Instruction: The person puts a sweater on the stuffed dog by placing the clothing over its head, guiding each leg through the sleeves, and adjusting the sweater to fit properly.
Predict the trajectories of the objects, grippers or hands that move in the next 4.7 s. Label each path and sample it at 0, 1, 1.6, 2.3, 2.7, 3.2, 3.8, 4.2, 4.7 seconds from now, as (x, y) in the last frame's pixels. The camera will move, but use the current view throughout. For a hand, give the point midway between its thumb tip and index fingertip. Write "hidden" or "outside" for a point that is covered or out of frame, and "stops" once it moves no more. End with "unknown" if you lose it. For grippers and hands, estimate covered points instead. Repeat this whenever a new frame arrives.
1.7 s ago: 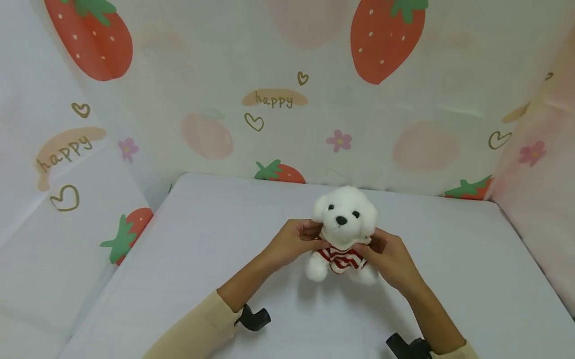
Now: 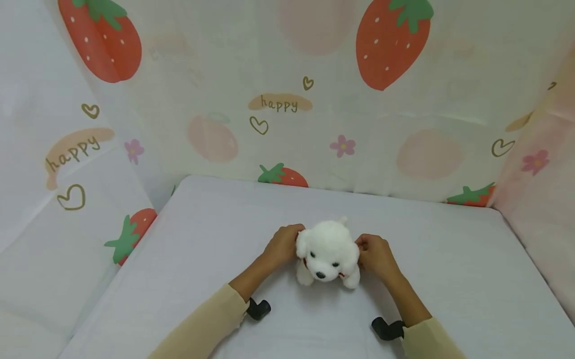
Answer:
white stuffed dog: (328, 252) (331, 260) (331, 264) (329, 269) (327, 271) (327, 269) (328, 269) (333, 267) (335, 267)
red and white striped sweater: (306, 262) (307, 239) (320, 238) (330, 240) (329, 243) (330, 240) stops
left hand: (304, 236) (303, 237) (311, 264) (310, 268) (300, 272) (300, 255) (303, 255) (309, 253) (309, 252)
right hand: (348, 246) (349, 248) (338, 270) (340, 279) (346, 282) (348, 268) (343, 259) (344, 253) (341, 252)

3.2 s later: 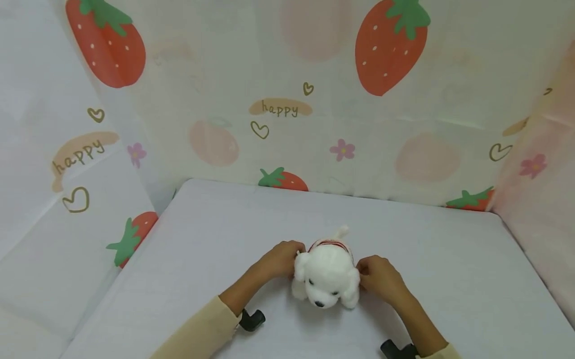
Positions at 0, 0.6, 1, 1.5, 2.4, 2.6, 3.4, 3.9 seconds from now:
white stuffed dog: (327, 272) (328, 272) (333, 269) (335, 270) (333, 272) (332, 272) (335, 270) (333, 259)
left hand: (300, 258) (303, 258) (309, 255) (309, 255) (317, 246) (315, 245) (312, 276) (317, 267)
right hand: (348, 271) (342, 262) (344, 256) (341, 255) (338, 255) (338, 255) (336, 271) (335, 270)

